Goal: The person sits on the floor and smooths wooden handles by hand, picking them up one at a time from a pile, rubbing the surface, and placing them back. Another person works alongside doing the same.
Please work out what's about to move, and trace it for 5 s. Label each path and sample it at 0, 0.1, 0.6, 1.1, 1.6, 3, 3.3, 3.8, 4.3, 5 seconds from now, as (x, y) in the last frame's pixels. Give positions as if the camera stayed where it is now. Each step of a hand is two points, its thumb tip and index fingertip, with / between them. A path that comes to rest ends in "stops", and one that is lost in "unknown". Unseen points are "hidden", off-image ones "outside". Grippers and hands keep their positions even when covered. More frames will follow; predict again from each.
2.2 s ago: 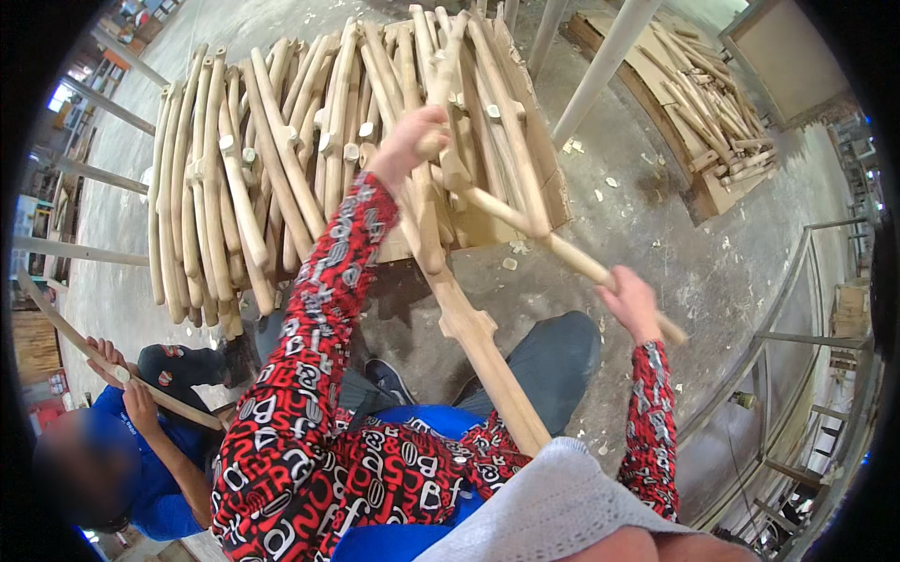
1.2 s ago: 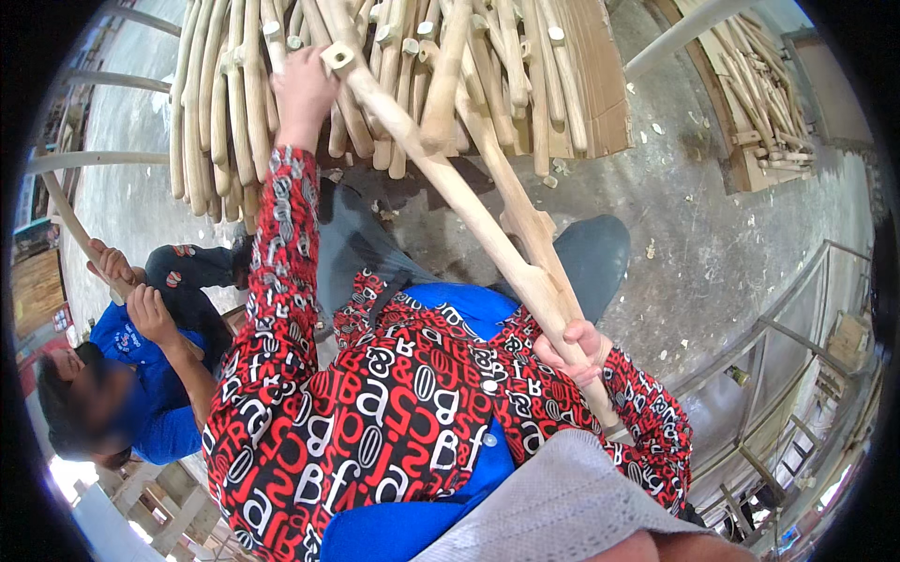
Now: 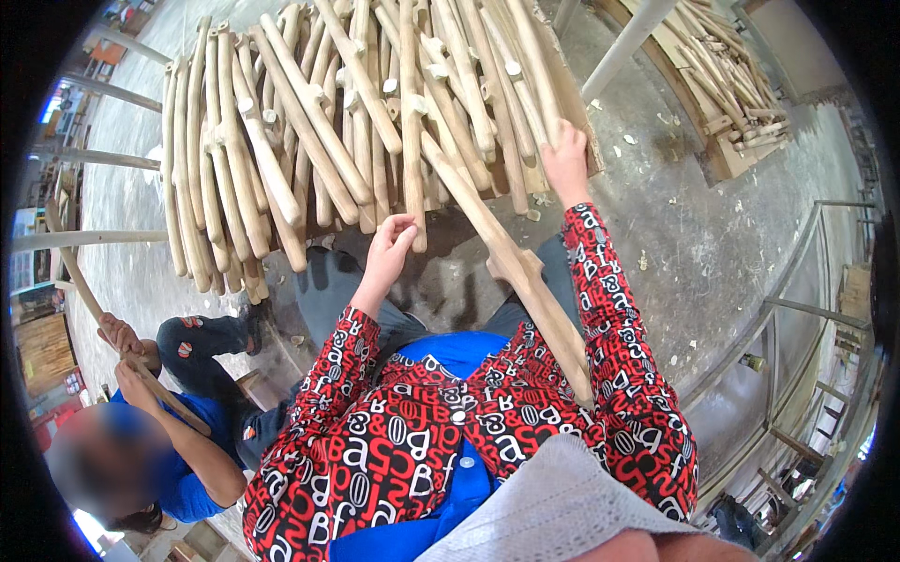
wooden handle with socket: (532, 59) (492, 69) (482, 59) (482, 59) (482, 59) hidden hidden hidden hidden hidden
whitish curved wooden handle with socket: (513, 69) (513, 69) (506, 76) (527, 57) (528, 130) (348, 209) (343, 206) (343, 201) (332, 214) (332, 211)
left hand: (414, 228)/(413, 216) (408, 239)/(394, 223) (458, 228)/(456, 209) (453, 249)/(453, 241) (471, 158)/(473, 146) (360, 203)/(353, 206) (347, 199)/(342, 202) (378, 247)/(374, 255) (347, 218)/(343, 209) (394, 237)/(391, 235)
right hand: (548, 141)/(563, 124) (514, 154)/(526, 130) (521, 163)/(535, 151) (545, 127)/(539, 132) (540, 215)/(542, 197) (440, 253)/(439, 216) (423, 261)/(422, 233) (421, 253)/(417, 228) (418, 268)/(414, 235) (416, 260)/(414, 221)

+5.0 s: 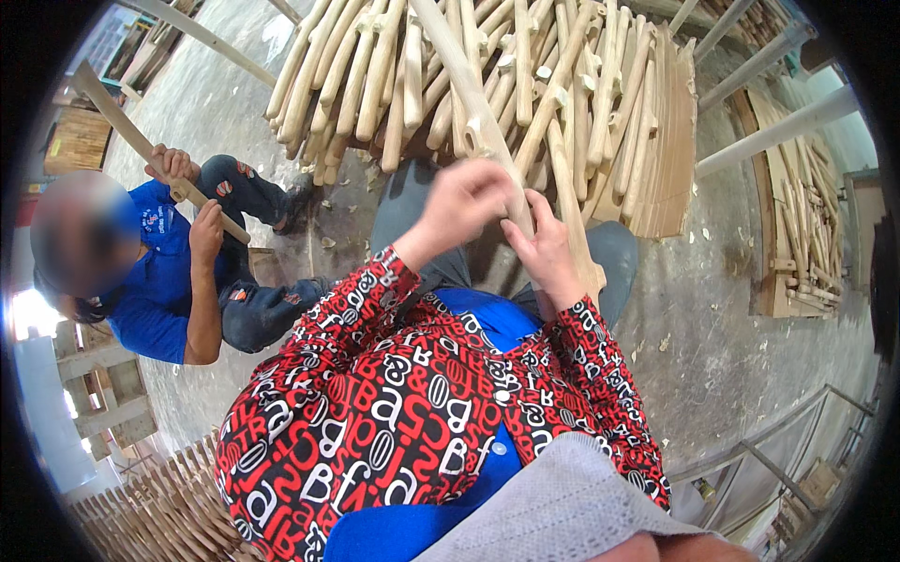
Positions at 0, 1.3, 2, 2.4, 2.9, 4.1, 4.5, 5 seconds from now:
whitish curved wooden handle with socket: (485, 129) (483, 142) (481, 126) (482, 119) (477, 125) (469, 133) stops
left hand: (510, 190)/(508, 187) (472, 155)/(469, 149) (466, 144)/(461, 139) (469, 139)/(470, 137) (450, 116)/(449, 118) (465, 148)/(464, 157) (459, 152)/(464, 160) (444, 137)/(455, 133)
right hand: (508, 224)/(525, 189) (495, 222)/(497, 209) (487, 225)/(509, 176) (486, 211)/(509, 165) (489, 211)/(503, 171) (491, 215)/(495, 181) (477, 218)/(492, 180) (488, 214)/(486, 189)

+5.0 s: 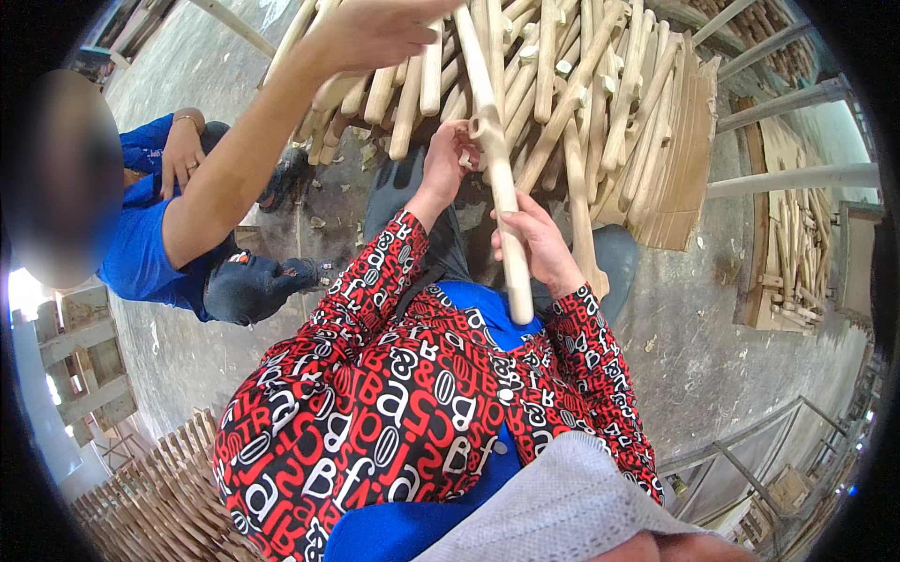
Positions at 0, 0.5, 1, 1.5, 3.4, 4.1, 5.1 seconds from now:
whitish curved wooden handle with socket: (488, 129) (497, 115) (504, 100) (535, 97) (543, 160) (542, 173) (537, 176)
left hand: (462, 126)/(473, 123) (480, 117)/(481, 116) (470, 68)/(468, 66) (463, 89)/(456, 89) (520, 157)/(515, 150) (523, 176)/(522, 162) (522, 182)/(511, 183)
right hand: (504, 212)/(501, 185) (510, 210)/(508, 185) (528, 204)/(515, 175) (544, 215)/(567, 163) (551, 262)/(575, 218) (548, 267)/(566, 225) (543, 266)/(564, 227)

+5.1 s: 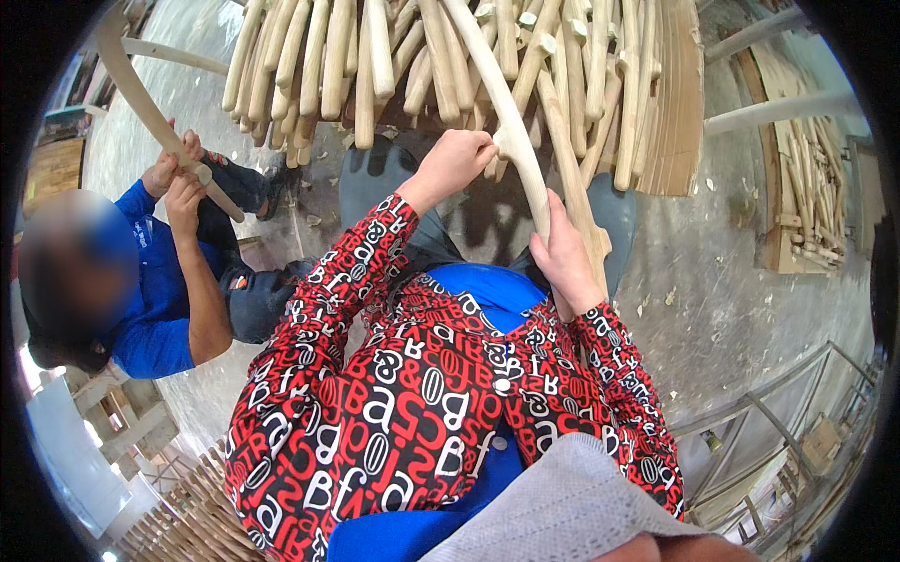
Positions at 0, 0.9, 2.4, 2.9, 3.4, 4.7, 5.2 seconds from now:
whitish curved wooden handle with socket: (515, 138) (517, 138) (511, 131) (489, 100) (542, 98) (630, 43) hidden
left hand: (499, 148)/(488, 150) (489, 154)/(483, 149) (478, 116)/(470, 115) (485, 129)/(477, 143) (520, 146)/(520, 145) (460, 153)/(464, 132) (481, 134)/(482, 154)
right hand: (536, 233)/(552, 188) (537, 231)/(555, 185) (531, 228)/(548, 182) (530, 238)/(545, 200) (554, 249)/(561, 205) (588, 162)/(604, 136) (575, 273)/(603, 222)

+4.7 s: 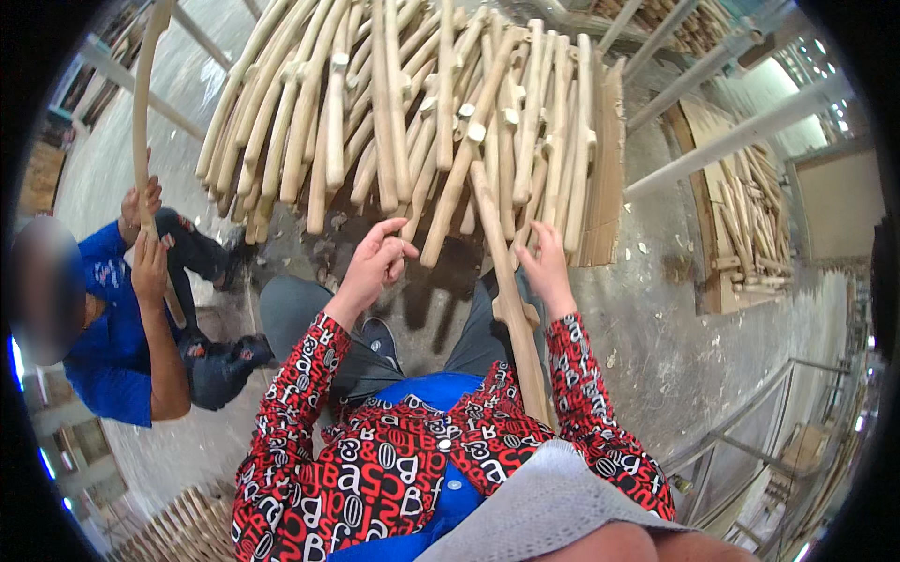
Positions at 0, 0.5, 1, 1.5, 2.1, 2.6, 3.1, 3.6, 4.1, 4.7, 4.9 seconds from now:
tan curved wooden handle with socket: (515, 309) (518, 307) (528, 301) (571, 332) (563, 156) (576, 132) hidden hidden hidden hidden hidden
wooden handle with white-patched socket: hidden hidden hidden (534, 121) (534, 121) (559, 106) (534, 117) (409, 185) (406, 218) (393, 220) (395, 217)
left hand: (401, 243)/(406, 224) (418, 227)/(419, 245) (411, 179)/(414, 196) (377, 189)/(378, 195) (371, 167)/(386, 179) (453, 267)/(445, 266) (437, 270)/(435, 263) (418, 182)/(425, 172) (434, 228)/(426, 210) (419, 225)/(406, 218) (411, 218)/(403, 214)
right hand: (518, 246)/(534, 220) (510, 349)/(534, 300) (547, 356)/(539, 343) (576, 414)/(586, 398) (533, 247)/(547, 226) (560, 160)/(560, 160) (531, 236)/(548, 212) (474, 317)/(479, 275) (463, 295)/(467, 251) (446, 301)/(450, 255) (445, 295)/(448, 250)

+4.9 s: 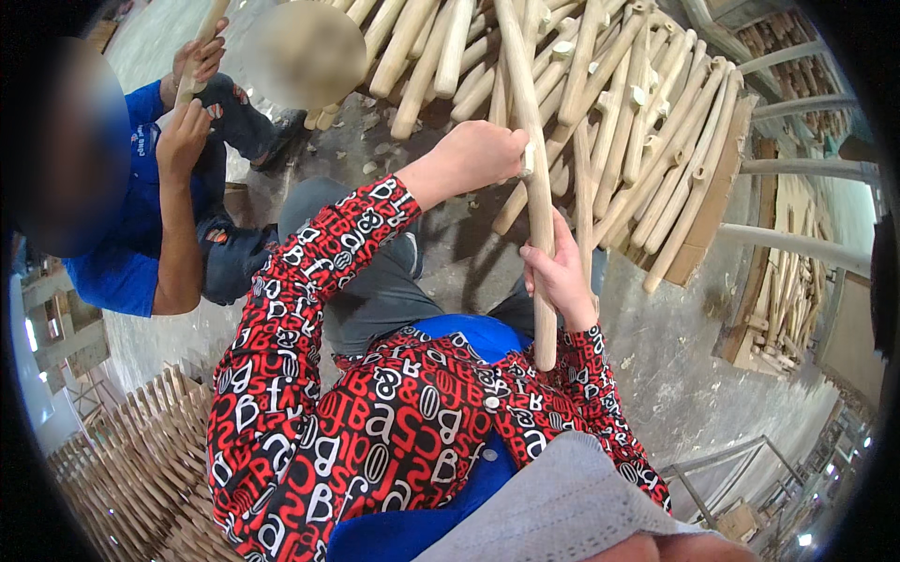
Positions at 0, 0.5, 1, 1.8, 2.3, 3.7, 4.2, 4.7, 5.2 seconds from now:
wooden handle with white-patched socket: (534, 159) (557, 173) (550, 174) (539, 153) (550, 129) (543, 147) stops
left hand: (514, 155)/(506, 148) (475, 69)/(470, 71) (531, 157)/(526, 153) (519, 150)/(514, 154) (485, 79)/(492, 67) (506, 113)/(506, 102) (506, 140)/(496, 138) (507, 139)/(500, 134) (515, 124)/(509, 123)
right hand: (525, 251)/(539, 202) (560, 255)/(538, 215) (533, 253)/(527, 219) (513, 234)/(519, 194) (537, 204)/(520, 177) (522, 221)/(535, 195) (522, 228)/(553, 193) (525, 229)/(553, 193) (520, 228)/(541, 190)

